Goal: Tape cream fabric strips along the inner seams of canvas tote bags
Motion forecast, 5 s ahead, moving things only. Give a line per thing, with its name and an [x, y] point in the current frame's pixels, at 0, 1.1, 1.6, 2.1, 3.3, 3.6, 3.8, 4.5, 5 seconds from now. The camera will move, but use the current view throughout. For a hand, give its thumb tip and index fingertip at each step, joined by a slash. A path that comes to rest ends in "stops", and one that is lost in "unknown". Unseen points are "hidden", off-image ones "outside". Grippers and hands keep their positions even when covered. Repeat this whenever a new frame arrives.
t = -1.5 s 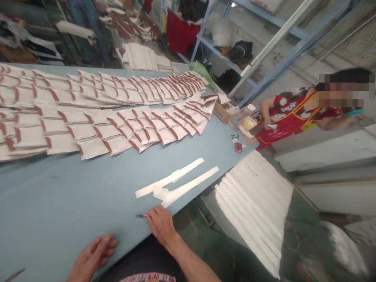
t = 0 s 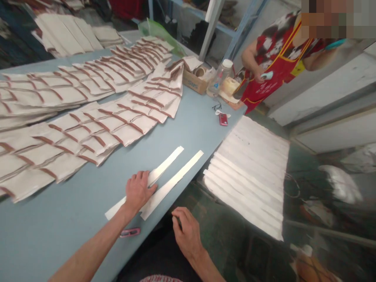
cream fabric strip: [135, 205] [129, 198] [128, 196] [137, 183] [137, 173] hidden hidden hidden hidden
left hand: [154, 183]/[149, 175] [108, 210]/[109, 210] [114, 204]/[115, 204] [136, 200]/[129, 186] [119, 201]/[119, 186] outside unknown
right hand: [177, 218]/[171, 217] [137, 204]/[139, 196] [132, 200]/[133, 200] [139, 185]/[147, 193] [144, 161]/[169, 173] unknown

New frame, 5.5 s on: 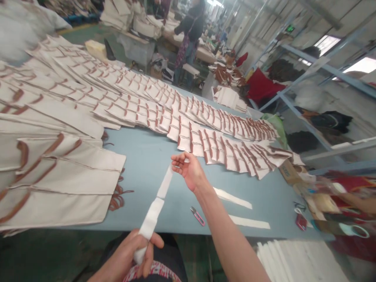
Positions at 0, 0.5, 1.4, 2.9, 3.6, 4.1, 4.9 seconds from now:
cream fabric strip: [165, 183] [169, 175] [166, 196] stops
cream fabric strip: [149, 226] [101, 224] [163, 204] [168, 213] [152, 163] [152, 153] [140, 191]
left hand: [150, 237]/[158, 247] [119, 225]/[130, 223] [150, 190]/[161, 181] [172, 207]/[173, 201] [153, 144]/[152, 145] [151, 151]/[151, 153] [133, 224]/[143, 217]
right hand: [183, 152]/[185, 159] [164, 180]/[163, 191] [158, 230]/[154, 217] [158, 212]/[158, 224] unknown

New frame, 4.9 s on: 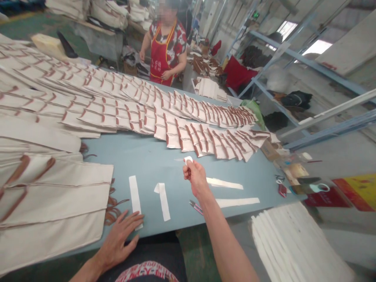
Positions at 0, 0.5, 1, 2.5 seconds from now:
cream fabric strip: [163, 201] [163, 201] [163, 201] [159, 170]
cream fabric strip: [187, 161] [158, 154] [145, 192] [145, 193]
left hand: [135, 234]/[144, 223] [138, 202]/[139, 202] [144, 198]/[143, 197] [151, 218]/[151, 214]
right hand: [184, 157]/[183, 161] [156, 152]/[155, 156] [145, 204]/[143, 213] [162, 175]/[162, 178]

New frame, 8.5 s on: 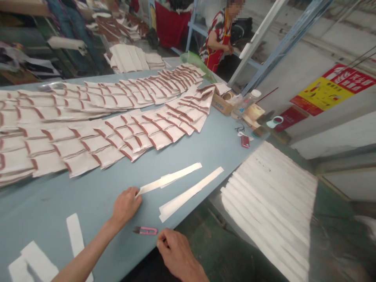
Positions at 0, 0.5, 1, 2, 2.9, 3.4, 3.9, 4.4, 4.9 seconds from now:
cream fabric strip: [149, 187] [137, 200] [149, 216] [167, 198] [216, 152] [219, 188] outside hidden hidden
cream fabric strip: [173, 177] [173, 177] [173, 177] [162, 185] [206, 144] [198, 169] [167, 248] outside outside
left hand: [143, 194]/[140, 194] [143, 202]/[142, 212] [137, 221]/[139, 223] [151, 195]/[147, 196] [149, 193]/[145, 195] [152, 193]/[148, 191] [151, 248]/[172, 221] outside outside
right hand: [160, 242]/[157, 245] [144, 201]/[137, 211] [154, 198]/[151, 206] [168, 183]/[171, 187] [216, 138]/[215, 143] [209, 168]/[207, 177] [156, 268]/[166, 276] outside unknown

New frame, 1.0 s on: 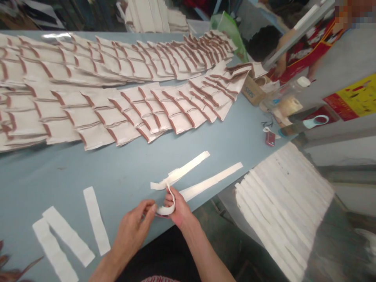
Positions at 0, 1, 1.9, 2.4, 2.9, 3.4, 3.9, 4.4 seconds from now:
cream fabric strip: [169, 204] [192, 189] [247, 147] [284, 199] hidden hidden hidden hidden
cream fabric strip: [168, 182] [178, 170] [233, 134] [240, 168] outside outside hidden outside
left hand: [155, 206]/[156, 206] [165, 179]/[161, 179] [163, 177]/[159, 178] [171, 179]/[166, 176] [208, 268]/[210, 223] outside unknown
right hand: [169, 183]/[167, 191] [187, 171]/[190, 176] [248, 130]/[246, 136] [261, 169]/[247, 176] outside outside unknown

